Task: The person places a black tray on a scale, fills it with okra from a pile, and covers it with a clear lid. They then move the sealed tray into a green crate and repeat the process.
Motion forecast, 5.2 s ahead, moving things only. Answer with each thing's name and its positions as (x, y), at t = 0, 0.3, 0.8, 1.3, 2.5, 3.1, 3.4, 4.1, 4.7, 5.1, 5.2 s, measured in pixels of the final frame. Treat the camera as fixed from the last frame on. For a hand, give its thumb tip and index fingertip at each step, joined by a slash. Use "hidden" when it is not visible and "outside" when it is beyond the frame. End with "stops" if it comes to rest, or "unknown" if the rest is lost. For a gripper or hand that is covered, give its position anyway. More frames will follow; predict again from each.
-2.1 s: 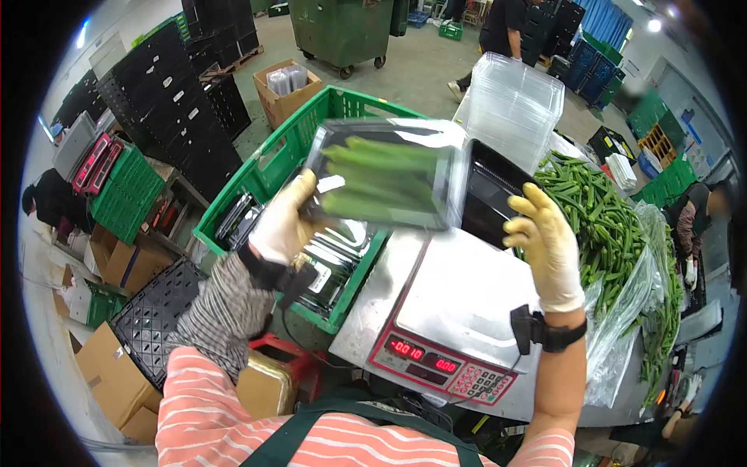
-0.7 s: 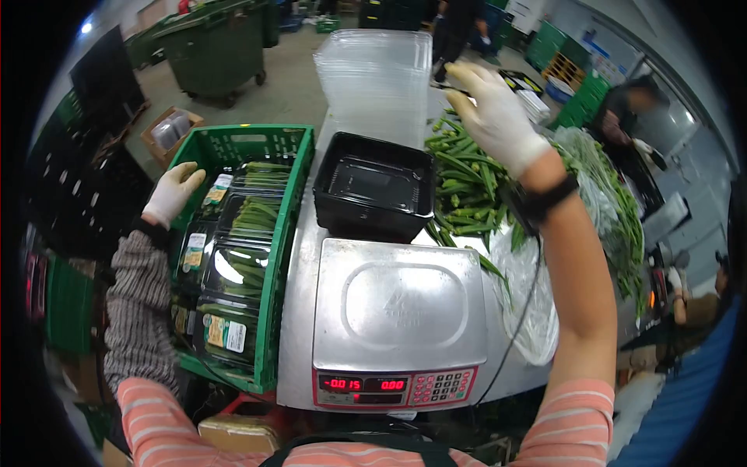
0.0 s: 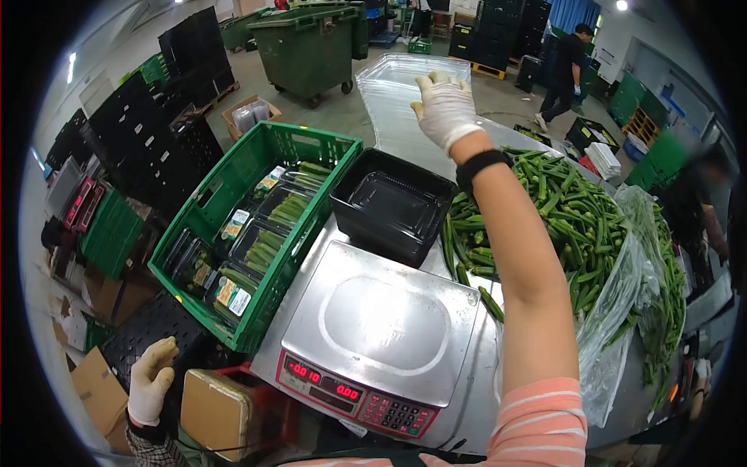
black plastic tray: (393, 196) (393, 194) (381, 326) stops
bunch of okra pods: hidden hidden hidden hidden (537, 410) (585, 377) (621, 376) (551, 381) (524, 363) stops
clear plastic bag: (609, 309) (609, 309) (609, 309) (609, 309) (609, 309) (609, 309) (609, 309) (633, 354) (617, 330) stops
left hand: (171, 371)/(170, 345) (217, 378)/(218, 348) (376, 428)/(384, 401) (354, 433)/(355, 411) (453, 465)/(460, 458) (514, 447)/(517, 443) (564, 410)/(565, 406) (539, 378)/(539, 379) (515, 356)/(517, 362) stops
right hand: (421, 99)/(422, 87) (403, 239)/(403, 235) (434, 353)/(436, 335) (535, 224)/(535, 220) outside/(567, 460) (562, 393)/(562, 384) (592, 392)/(581, 388) (620, 385)/(620, 379) (570, 225)/(581, 201) (563, 296)/(565, 271) (562, 314)/(560, 297)

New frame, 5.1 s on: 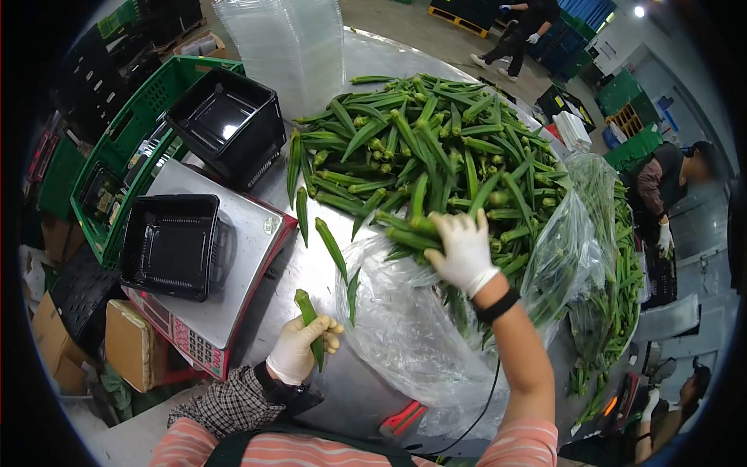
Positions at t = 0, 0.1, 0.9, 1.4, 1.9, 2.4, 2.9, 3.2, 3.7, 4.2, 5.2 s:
bunch of okra pods: (310, 327) (311, 329) (340, 342) (315, 352) (330, 372) (325, 354) (337, 343) (320, 338) (314, 335) (298, 328) (285, 340)
left hand: (321, 319)/(330, 325) (322, 321)/(331, 327) (346, 332)/(364, 318) (323, 337)/(354, 321) (356, 360)/(365, 352) (336, 340)/(354, 329) (345, 326)/(370, 314) (333, 326)/(348, 313) (322, 321)/(350, 305) (305, 316)/(327, 299) (291, 337)/(324, 318)
right hand: (430, 251)/(437, 217) (423, 276)/(421, 252) (367, 338)/(370, 332) (481, 230)/(479, 226) (485, 462)/(497, 451) (444, 309)/(448, 302) (395, 357)/(394, 351) (423, 261)/(434, 248) (456, 284)/(443, 278) (410, 236)/(424, 233) (382, 301)/(365, 288)

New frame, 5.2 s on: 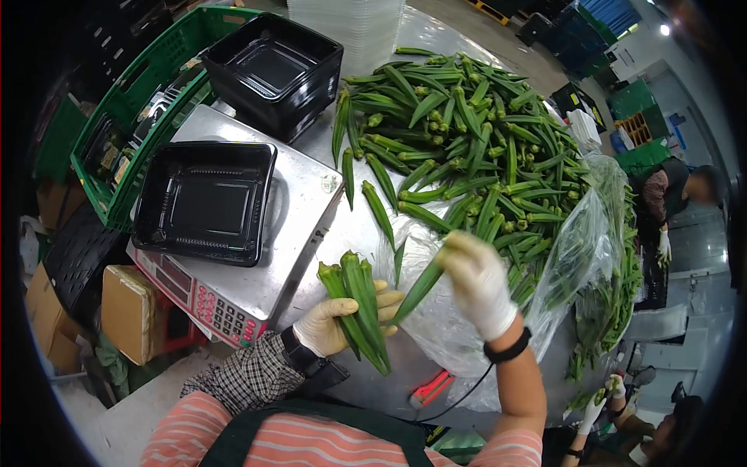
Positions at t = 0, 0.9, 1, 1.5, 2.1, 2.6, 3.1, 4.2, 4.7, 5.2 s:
bunch of okra pods: (356, 308) (377, 311) (367, 312) (360, 313) (332, 321) (186, 178) (199, 202) stops
green okra pod: hidden hidden hidden hidden hidden hidden hidden (279, 121) (194, 198) (194, 198)
left hand: (358, 305)/(385, 285) (375, 305)/(395, 285) (361, 304)/(387, 284) (347, 303)/(377, 284) (312, 339)/(343, 295) (116, 275)/(159, 231) (163, 338)/(189, 332) (213, 349)/(233, 337) (138, 316)/(152, 303) (94, 234)/(107, 229)
right hand: (449, 269)/(439, 254) (413, 295)/(423, 284) (462, 213)/(468, 209) (497, 198)/(486, 188) (333, 382)/(355, 309) (191, 238)/(172, 156) (407, 187)/(419, 155) (310, 110)/(314, 91) (388, 152)/(385, 141) (384, 205)/(386, 199)

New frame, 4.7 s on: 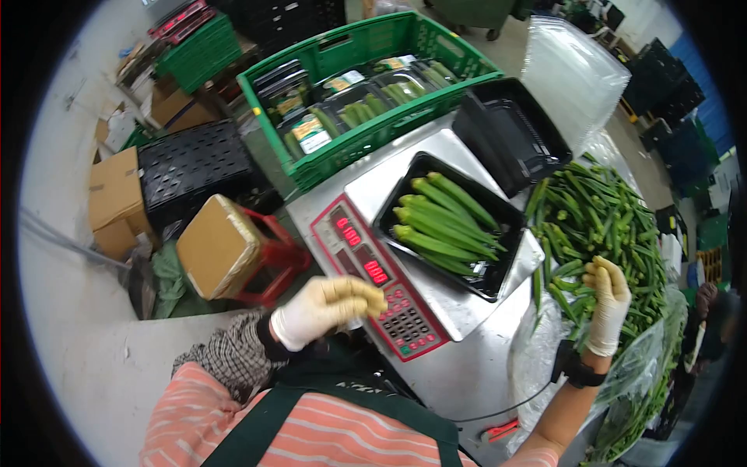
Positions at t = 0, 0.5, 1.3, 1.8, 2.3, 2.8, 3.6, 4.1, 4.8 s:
clear plastic lid: hidden hidden hidden (574, 52) (574, 52) (572, 39) (574, 55) (519, 125) (456, 219)
pair of okra pods: hidden hidden hidden (571, 261) (449, 217) stops
left hand: (363, 303)/(378, 294) (313, 188)/(328, 191) (331, 181)/(343, 186) (327, 176)/(341, 182) (309, 154)/(326, 161) (300, 151)/(313, 157) (293, 149)/(307, 157) (313, 126)/(337, 116) (385, 231)/(387, 190)
right hand: (600, 268)/(598, 258) (559, 288)/(559, 283) (544, 261)/(554, 260) (568, 254)/(556, 241) (604, 194)/(614, 172) (593, 64)/(592, 61) (596, 61)/(597, 64) (557, 45)/(557, 59) (515, 202)/(519, 199)

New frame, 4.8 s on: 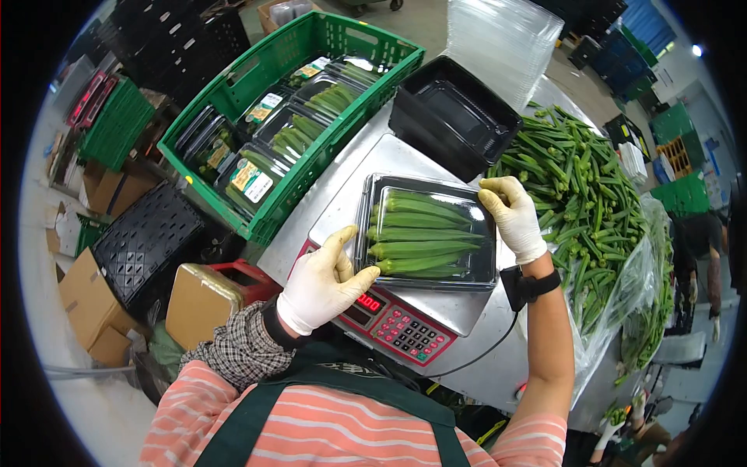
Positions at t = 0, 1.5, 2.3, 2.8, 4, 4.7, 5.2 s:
black plastic tray: (427, 232) (427, 241) (270, 62) (313, 64) (300, 29) hidden hidden
clear plastic lid: (427, 230) (426, 237) (272, 60) (314, 62) (301, 27) hidden hidden
black plastic tray: (458, 110) (458, 110) (458, 110) (458, 110) (471, 102) (413, 221) (413, 221)
bunch of okra pods: (420, 233) (417, 239) (266, 67) (314, 63) (300, 29) hidden hidden
pair of okra pods: (421, 228) (419, 232) (266, 64) (314, 62) (301, 28) hidden hidden
left hand: (366, 275)/(353, 231) (351, 279)/(354, 282) (228, 76)/(243, 76) (307, 62)/(310, 73) (211, 40)/(237, 35) (462, 404)/(466, 391) (543, 386)/(542, 380)
right hand: (481, 195)/(483, 188) (488, 299)/(481, 286) (345, 117)/(370, 99) (544, 134)/(551, 118) (457, 135)/(468, 134) (597, 284)/(599, 281) (621, 369)/(619, 368)

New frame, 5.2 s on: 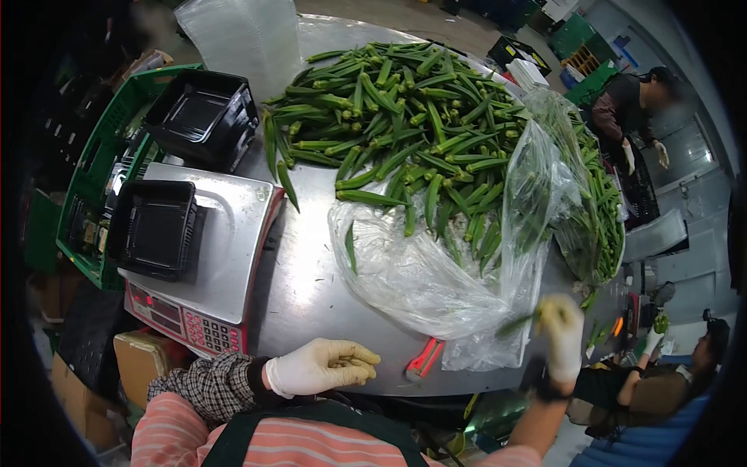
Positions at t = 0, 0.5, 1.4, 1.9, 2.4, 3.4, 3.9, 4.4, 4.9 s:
bunch of okra pods: hidden hidden (395, 256) (324, 279) (335, 274) (313, 265) (306, 270) (307, 276) (290, 295)
left hand: (361, 373)/(375, 362) (365, 347)/(376, 340) (353, 262)/(382, 265) (334, 270)/(344, 272) (333, 264)/(355, 264) (321, 266)/(330, 250) (310, 269)/(324, 255) (311, 275)/(326, 257) (299, 298)/(311, 278)
right hand: (542, 308)/(538, 307) (475, 205)/(479, 184) (418, 200)/(396, 208) (424, 158)/(428, 150) (380, 248)/(359, 229) (395, 165)/(399, 166) (408, 135)/(411, 128) (361, 240)/(361, 244) (331, 170)/(351, 172)

